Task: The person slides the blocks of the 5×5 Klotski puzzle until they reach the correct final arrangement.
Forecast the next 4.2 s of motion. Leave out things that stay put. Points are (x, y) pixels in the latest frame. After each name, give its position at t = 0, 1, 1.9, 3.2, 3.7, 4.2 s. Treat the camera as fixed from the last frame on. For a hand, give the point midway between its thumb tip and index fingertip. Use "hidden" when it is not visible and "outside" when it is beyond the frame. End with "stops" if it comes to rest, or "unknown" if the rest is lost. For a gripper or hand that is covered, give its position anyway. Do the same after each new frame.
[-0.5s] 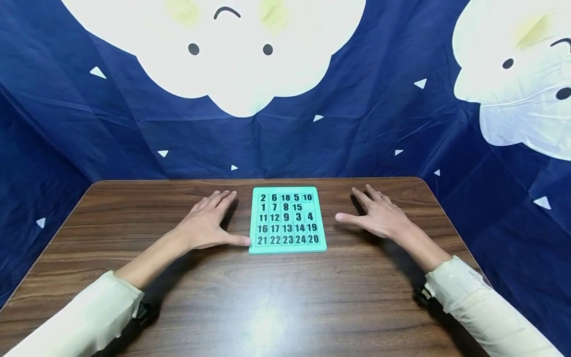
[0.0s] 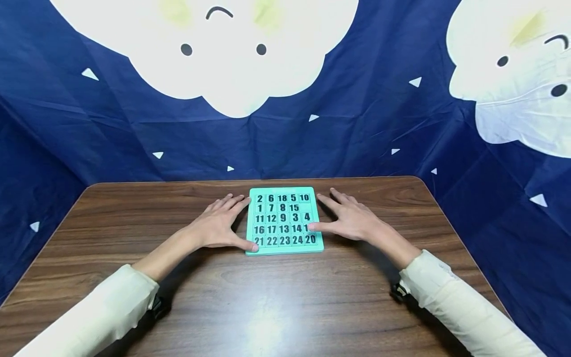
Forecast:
teal number 5 tile: (293, 197) (293, 197) hidden hidden (304, 197) (304, 197)
teal number 18 tile: (282, 198) (282, 198) (282, 198) (294, 198) stops

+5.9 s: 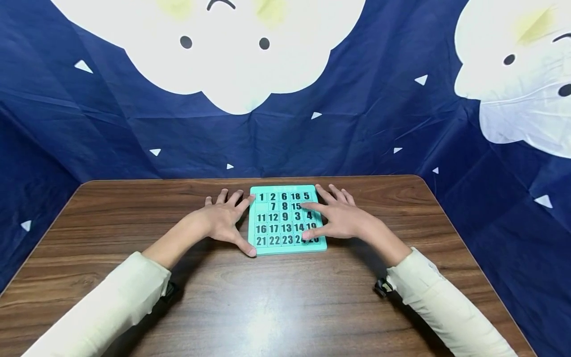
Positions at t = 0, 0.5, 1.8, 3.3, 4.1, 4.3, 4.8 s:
teal number 15 tile: (296, 206) (284, 207) stops
right hand: (293, 220) (280, 220) (287, 230) (289, 231) unknown

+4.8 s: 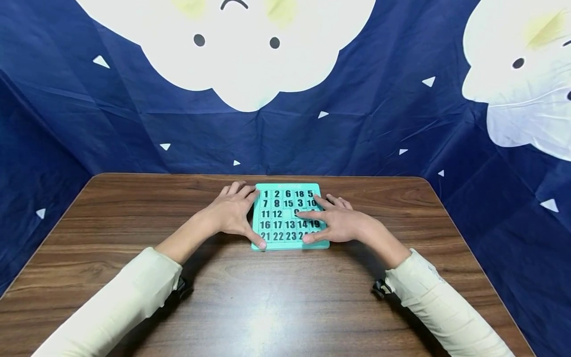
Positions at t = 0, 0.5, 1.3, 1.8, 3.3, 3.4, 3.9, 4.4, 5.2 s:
teal number 3 tile: (300, 203) (300, 203) (300, 203) (300, 203) (300, 203) (300, 203) (300, 203) (289, 193) (288, 194)

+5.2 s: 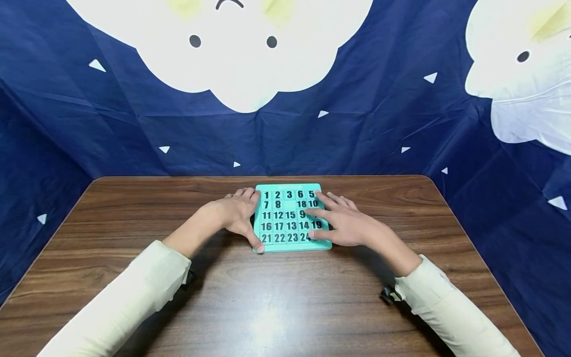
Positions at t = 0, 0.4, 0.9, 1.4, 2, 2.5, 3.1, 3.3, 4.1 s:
teal number 4 tile: (314, 213) (314, 213) (314, 213) (314, 213) (313, 205) (313, 203) (313, 203) (312, 204) (301, 204)
teal number 10 tile: (313, 203) (313, 203) (313, 203) (308, 203) (301, 204) (301, 204) (302, 214) stops
teal number 18 tile: (302, 204) (302, 204) (296, 204) (289, 204) stops
right hand: (299, 223) (304, 223) (291, 216) (299, 210) (305, 213) (302, 221) (297, 220) (302, 213) (303, 208)

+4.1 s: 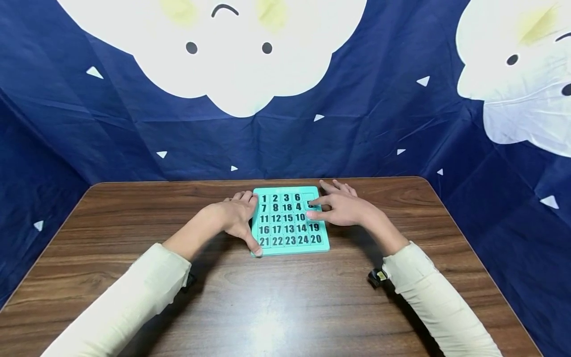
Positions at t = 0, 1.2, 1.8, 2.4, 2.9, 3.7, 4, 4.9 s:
teal number 5 tile: (310, 204) (309, 197) (308, 197) (308, 197) (300, 198) stops
teal number 6 tile: (297, 197) (297, 197) (297, 197) (299, 205) (298, 208) (298, 208) (298, 208) (310, 205)

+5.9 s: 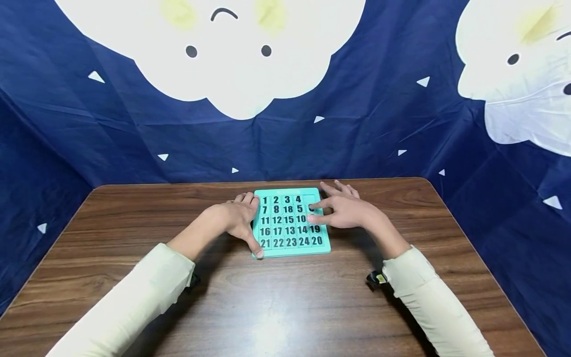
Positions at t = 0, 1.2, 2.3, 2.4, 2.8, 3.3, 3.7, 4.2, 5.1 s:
teal number 1 tile: (265, 200) (265, 200) (265, 200) (265, 200) (266, 202) (266, 212) stops
teal number 7 tile: (265, 210) (265, 210) (267, 211) (275, 211) stops
teal number 18 tile: (288, 209) (297, 209) hidden hidden hidden hidden hidden (300, 210) (300, 210)
right hand: (299, 213) (287, 218) (260, 222) (266, 221) (259, 214) (264, 214) (262, 213) (273, 212) (302, 211)

